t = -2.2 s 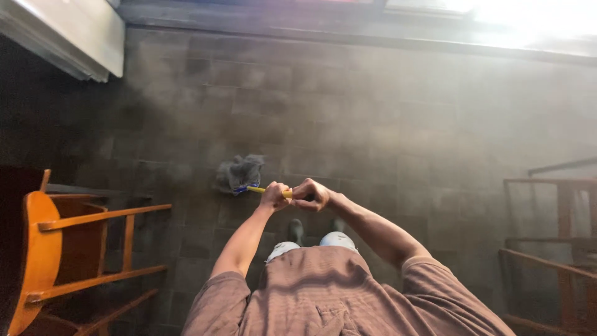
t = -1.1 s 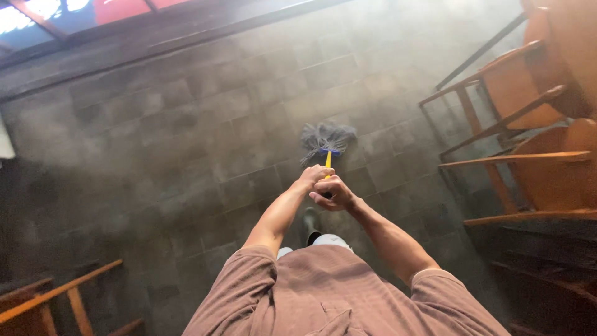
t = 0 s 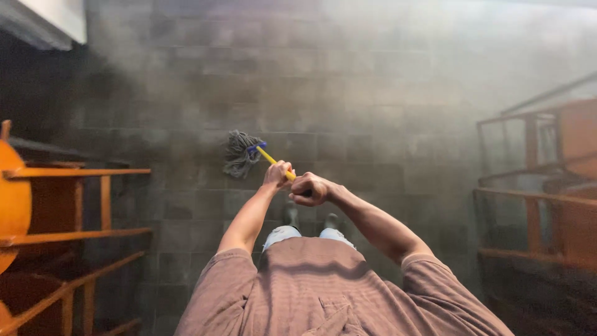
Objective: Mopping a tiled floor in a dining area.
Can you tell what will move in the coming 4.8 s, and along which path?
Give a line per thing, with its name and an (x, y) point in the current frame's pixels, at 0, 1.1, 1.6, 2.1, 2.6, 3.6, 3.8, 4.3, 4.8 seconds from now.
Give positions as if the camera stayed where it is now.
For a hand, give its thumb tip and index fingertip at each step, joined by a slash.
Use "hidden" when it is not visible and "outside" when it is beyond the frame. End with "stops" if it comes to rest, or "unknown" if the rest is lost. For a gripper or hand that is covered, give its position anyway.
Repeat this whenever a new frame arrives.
string mop with yellow handle: (258, 149) (319, 168) (190, 182) (228, 177) (374, 160) (299, 202) (326, 195) (417, 138) (445, 163)
left hand: (295, 171)/(289, 171) (321, 191)/(316, 188) (229, 191)/(224, 192) (274, 185)/(269, 186) (372, 186)/(371, 183) (326, 219)/(320, 217) (349, 217)/(345, 214) (410, 174)/(404, 171) (443, 193)/(444, 188)
right hand: (293, 197)/(308, 194) (298, 214)/(310, 214) (212, 222)/(224, 216) (267, 217)/(267, 216) (361, 204)/(377, 208) (325, 251)/(342, 250) (354, 245)/(369, 248) (414, 195)/(431, 199) (475, 199)/(490, 207)

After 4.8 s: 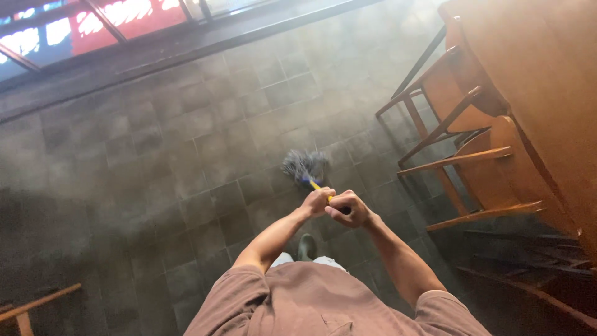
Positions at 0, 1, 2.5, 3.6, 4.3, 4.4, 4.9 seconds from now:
string mop with yellow handle: (310, 180) (333, 109) (331, 108) (339, 141) (269, 177) (244, 190) (181, 248)
left hand: (333, 203)/(333, 198) (349, 143)/(350, 139) (343, 134)/(338, 134) (345, 159)/(343, 164) (278, 190)/(277, 190) (259, 202)/(258, 202) (231, 226)/(223, 225)
right hand: (329, 210)/(346, 212) (344, 133)/(354, 139) (344, 141)/(357, 138) (346, 182)/(361, 179) (263, 217)/(275, 213) (244, 232)/(256, 228) (225, 243)/(235, 235)

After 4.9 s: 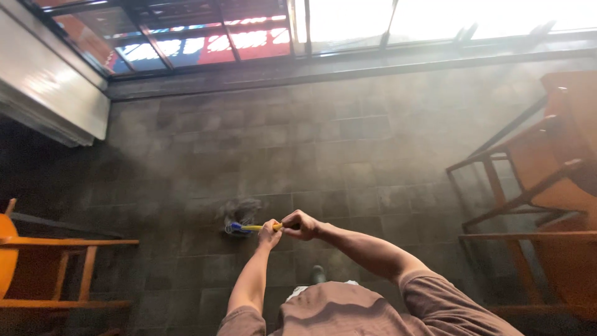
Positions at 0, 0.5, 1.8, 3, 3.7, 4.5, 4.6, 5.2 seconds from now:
string mop with yellow handle: (243, 227) (334, 223) (211, 236) (283, 239) (139, 229) (188, 238) (212, 240) (237, 274)
left hand: (284, 227)/(278, 224) (363, 235)/(357, 231) (236, 245)/(232, 246) (272, 234)/(272, 232) (172, 248)/(171, 248) (232, 257)/(227, 258) (250, 262)/(246, 263) (239, 296)/(240, 294)
right hand: (284, 231)/(294, 227) (363, 244)/(380, 245) (207, 268)/(217, 265) (226, 264)/(237, 264) (118, 277)/(134, 272) (181, 297)/(195, 296) (199, 302)/(213, 302) (184, 322)/(198, 325)

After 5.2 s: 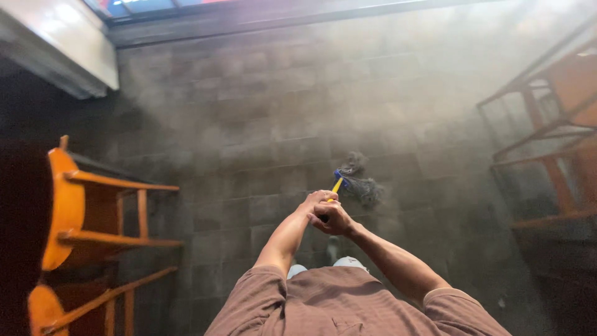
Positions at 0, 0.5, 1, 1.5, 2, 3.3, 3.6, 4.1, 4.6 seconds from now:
string mop with yellow handle: (341, 180) (227, 195) (232, 211) (360, 209) (346, 235) (378, 237) (430, 203) (456, 227) (476, 153)
left hand: (337, 204)/(335, 204) (255, 213)/(252, 213) (277, 216)/(270, 217) (361, 228)/(359, 227) (335, 251)/(332, 248) (397, 250)/(390, 247) (427, 238)/(421, 233) (462, 256)/(458, 247) (468, 192)/(462, 187)
right hand: (310, 218)/(323, 220) (227, 243)/(242, 239) (269, 244)/(281, 240) (350, 260)/(365, 260) (305, 288)/(323, 284) (410, 297)/(426, 295) (435, 286)/(451, 287) (491, 282)/(512, 287) (491, 214)/(510, 216)

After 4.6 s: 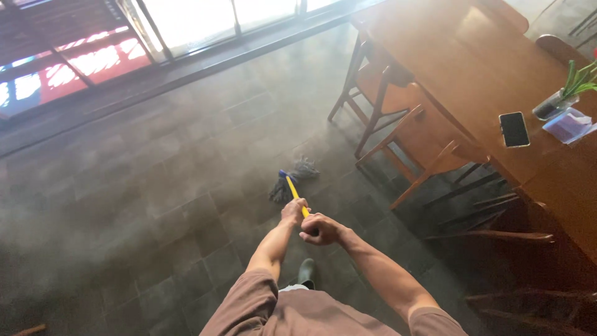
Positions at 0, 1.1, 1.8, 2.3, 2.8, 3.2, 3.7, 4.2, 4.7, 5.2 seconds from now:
string mop with yellow handle: (289, 179) (332, 150) (308, 205) (245, 293) (307, 254) (375, 221) (331, 258) outside outside (313, 307)
left hand: (311, 211)/(306, 208) (356, 180)/(348, 176) (326, 213)/(322, 212) (278, 265)/(271, 268) (344, 249)/(336, 249) (380, 248)/(376, 238) (327, 268)/(324, 265) outside (284, 316)/(277, 315) (314, 318)/(315, 315)
right hand: (302, 236)/(316, 232) (368, 187)/(381, 182) (340, 216)/(349, 213) (285, 277)/(298, 269) (369, 268)/(380, 265) (396, 273)/(410, 266) (337, 318)/(341, 314) outside outside outside

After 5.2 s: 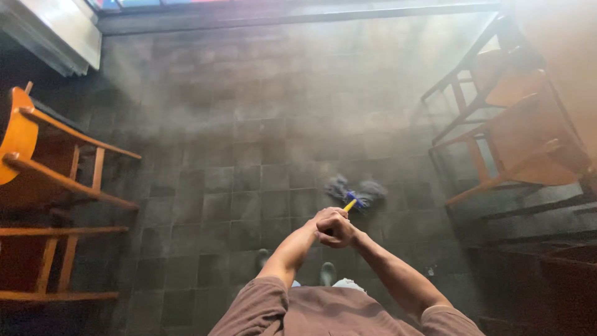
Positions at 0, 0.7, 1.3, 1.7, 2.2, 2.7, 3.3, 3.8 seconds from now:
string mop with yellow handle: (354, 201) (209, 191) (165, 197) (244, 188) (242, 203) (148, 190) (122, 209) (227, 210)
left hand: (345, 221)/(346, 221) (224, 200)/(223, 203) (216, 208)/(209, 211) (271, 208)/(270, 207) (248, 221)/(251, 220) (178, 211)/(180, 210) (183, 226)/(177, 227) (264, 238)/(259, 237)
right hand: (317, 234)/(333, 233) (183, 220)/(193, 218) (194, 233)/(196, 230) (233, 226)/(245, 226) (189, 228)/(205, 227) (113, 231)/(126, 229) (142, 252)/(153, 247) (213, 266)/(226, 272)

